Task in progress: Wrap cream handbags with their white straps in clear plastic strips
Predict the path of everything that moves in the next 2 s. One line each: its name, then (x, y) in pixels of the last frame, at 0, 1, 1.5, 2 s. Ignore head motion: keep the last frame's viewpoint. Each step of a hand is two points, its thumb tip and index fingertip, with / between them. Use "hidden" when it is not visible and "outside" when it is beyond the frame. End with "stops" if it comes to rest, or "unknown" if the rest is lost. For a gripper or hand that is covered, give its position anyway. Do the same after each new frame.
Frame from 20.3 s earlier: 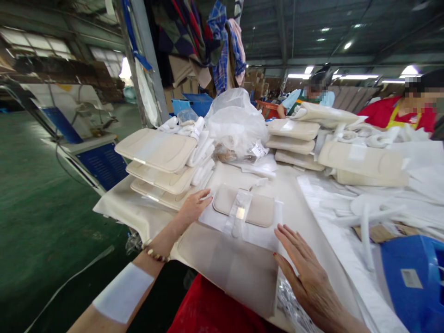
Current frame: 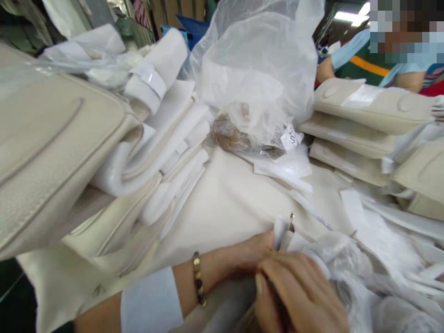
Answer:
cream handbag with gold clasp: (305, 310) (281, 326) outside outside
white foam strip: (277, 242) (238, 287) (252, 270) hidden
left hand: (290, 261)/(296, 261) outside (239, 305)/(231, 311) (252, 297)/(246, 287)
right hand: (264, 267)/(257, 257) (257, 258)/(255, 249) (254, 243)/(254, 250) (249, 240)/(257, 237)

